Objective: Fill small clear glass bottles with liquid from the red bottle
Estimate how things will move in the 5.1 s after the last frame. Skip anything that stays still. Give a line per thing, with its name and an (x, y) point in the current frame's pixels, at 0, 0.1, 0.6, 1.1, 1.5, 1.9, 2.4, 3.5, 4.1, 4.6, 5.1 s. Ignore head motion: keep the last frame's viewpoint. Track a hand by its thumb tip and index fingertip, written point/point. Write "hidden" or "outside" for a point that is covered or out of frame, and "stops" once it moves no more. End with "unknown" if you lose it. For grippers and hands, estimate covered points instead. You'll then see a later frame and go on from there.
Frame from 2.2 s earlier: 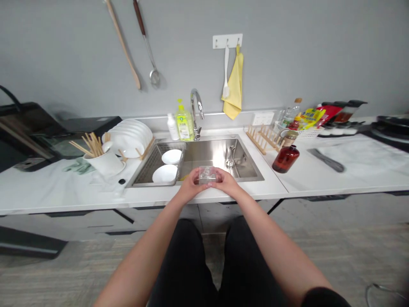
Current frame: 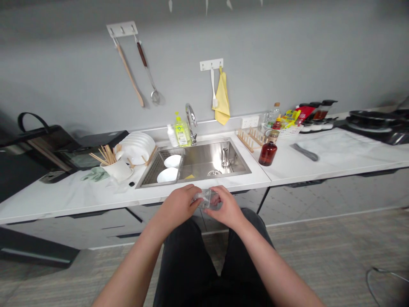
small clear square bottle: (212, 200) (212, 201) (211, 200) (213, 202) (213, 201) (213, 203) (212, 203) (205, 201) (93, 205) (97, 197) (101, 189)
white pump cap with tube: (199, 196) (200, 199) (200, 196) (201, 197) (200, 198) (201, 199) (203, 199) (201, 195) (87, 199) (90, 193) (93, 187)
left hand: (200, 199)/(203, 196) (197, 202)/(208, 195) (201, 202)/(205, 185) (203, 204)/(204, 193) (200, 201)/(204, 197) (199, 202)/(205, 192) (202, 200)/(204, 199) (205, 213)/(199, 190) (111, 201)/(92, 203) unknown
right hand: (205, 210)/(208, 190) (205, 211)/(208, 191) (205, 212)/(208, 192) (206, 212)/(209, 192) (207, 212)/(209, 191) (207, 213)/(208, 193) (208, 213)/(209, 193) (205, 211)/(208, 195) (221, 192)/(221, 183) (222, 194)/(220, 184) (226, 189)/(226, 180)

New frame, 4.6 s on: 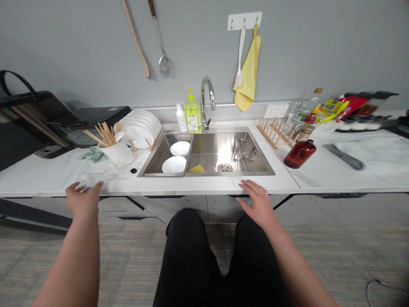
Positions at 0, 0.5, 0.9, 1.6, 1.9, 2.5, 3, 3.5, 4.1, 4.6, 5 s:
small clear square bottle: (92, 187) (98, 177) stops
white pump cap with tube: (83, 181) (88, 173) stops
red bottle: (299, 153) (299, 153) (299, 153) (298, 157) (265, 171) (246, 173) stops
small black bottle cap: (133, 171) (133, 171) (133, 171) (133, 171) (133, 171) (133, 171) (136, 166) (138, 161) (242, 151) (256, 160) (255, 164)
right hand: (239, 197)/(238, 185) (246, 193)/(246, 183) (292, 160)/(323, 155) (283, 162)/(296, 154) (256, 181)/(260, 167) (238, 186)/(241, 170) stops

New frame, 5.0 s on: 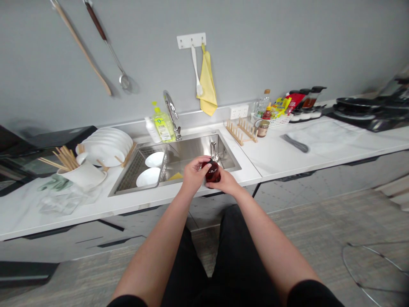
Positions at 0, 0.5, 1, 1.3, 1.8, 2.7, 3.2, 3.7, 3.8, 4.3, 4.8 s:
red bottle: (213, 173) (213, 173) (213, 174) (214, 173) (215, 173) (214, 173) (213, 173) (212, 172) (210, 170) (111, 194) (89, 199)
small black bottle cap: (210, 163) (207, 162) (208, 162) (209, 162) (210, 163) (209, 163) (210, 164) (210, 166) (207, 163) (97, 186) (71, 193)
left hand: (212, 164)/(210, 161) (211, 163)/(211, 160) (212, 162)/(211, 157) (211, 164)/(210, 157) (214, 166)/(211, 156) (214, 166)/(210, 159) (211, 165)/(211, 158) (219, 175)/(213, 161) (217, 177)/(210, 162) (121, 187)/(103, 183) (98, 189)/(81, 191)
right hand: (206, 186)/(208, 169) (206, 185)/(209, 169) (206, 186)/(208, 169) (206, 185)/(208, 167) (207, 185)/(208, 170) (206, 185)/(208, 170) (205, 186)/(208, 170) (206, 187)/(206, 168) (206, 190)/(205, 169) (208, 180)/(206, 177) (207, 182)/(206, 179)

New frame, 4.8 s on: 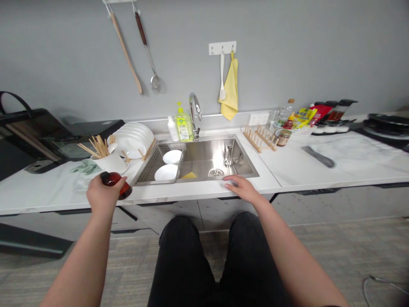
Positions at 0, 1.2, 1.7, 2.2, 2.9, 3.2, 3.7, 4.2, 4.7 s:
red bottle: (118, 185) (115, 186) (115, 186) (119, 188) (208, 219) (221, 220) (217, 221) (217, 222) (219, 218)
small black bottle cap: (105, 177) (102, 181) (102, 181) (133, 190) (199, 208) (215, 214) (209, 213) (210, 213) (205, 200)
left hand: (126, 177)/(111, 177) (179, 178)/(170, 187) (155, 174)/(153, 173) (116, 170)/(110, 178) (207, 203)/(204, 206) (219, 216)/(219, 213) (214, 213)/(210, 209) (216, 209)/(211, 207) (211, 198)/(203, 200)
right hand: (226, 185)/(224, 181) (227, 186)/(225, 180) (226, 186)/(225, 181) (226, 186)/(224, 181) (198, 245)/(197, 197) (214, 242)/(213, 207) (208, 238)/(209, 208) (208, 237)/(209, 207) (211, 236)/(214, 205)

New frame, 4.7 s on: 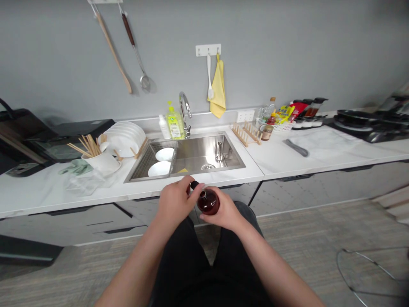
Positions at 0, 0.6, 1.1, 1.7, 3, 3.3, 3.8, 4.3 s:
small clear square bottle: (81, 187) (81, 187) (81, 187) (81, 187) (81, 187) (79, 184) (81, 180) (154, 196)
white pump cap with tube: (69, 183) (69, 183) (69, 183) (69, 183) (69, 183) (82, 184) (113, 185) (148, 187)
red bottle: (208, 202) (252, 162) (259, 149) stops
small black bottle cap: (194, 185) hidden hidden hidden (120, 180) stops
left hand: (200, 184)/(193, 186) (178, 165)/(179, 168) (179, 165)/(180, 169) (178, 166)/(177, 166) (113, 180)/(98, 179) (108, 178)/(85, 178) (111, 181)/(96, 179) (163, 202)/(151, 193)
right hand: (202, 217)/(203, 191) (242, 164)/(252, 152) (250, 149)/(262, 142) (215, 166)/(216, 167) (215, 164)/(218, 166) (215, 164)/(218, 166) (215, 164)/(218, 167) (203, 183)/(203, 173)

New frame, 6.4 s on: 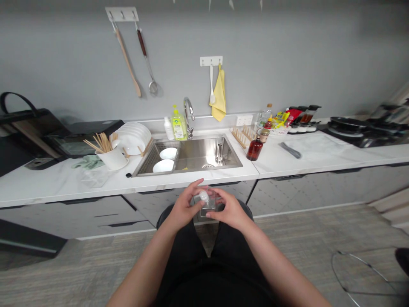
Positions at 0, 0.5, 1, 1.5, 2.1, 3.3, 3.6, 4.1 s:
small clear square bottle: (207, 203) (206, 203) (206, 200) (207, 196) (212, 163) (213, 162) (213, 163) (211, 166)
white pump cap with tube: (204, 196) (200, 195) (194, 182) (179, 181) (115, 181) hidden hidden hidden
left hand: (207, 202)/(205, 179) (202, 200)/(204, 191) (197, 184)/(196, 177) (183, 184)/(177, 182) (121, 180)/(113, 181) (142, 176)/(133, 168) (183, 168)/(182, 160) (198, 168)/(200, 163)
right hand: (204, 215)/(206, 191) (204, 215)/(205, 193) (205, 209)/(208, 190) (205, 205)/(208, 186) (210, 170)/(216, 158) (211, 168)/(215, 158) (211, 169)/(215, 158) (211, 176)/(211, 164)

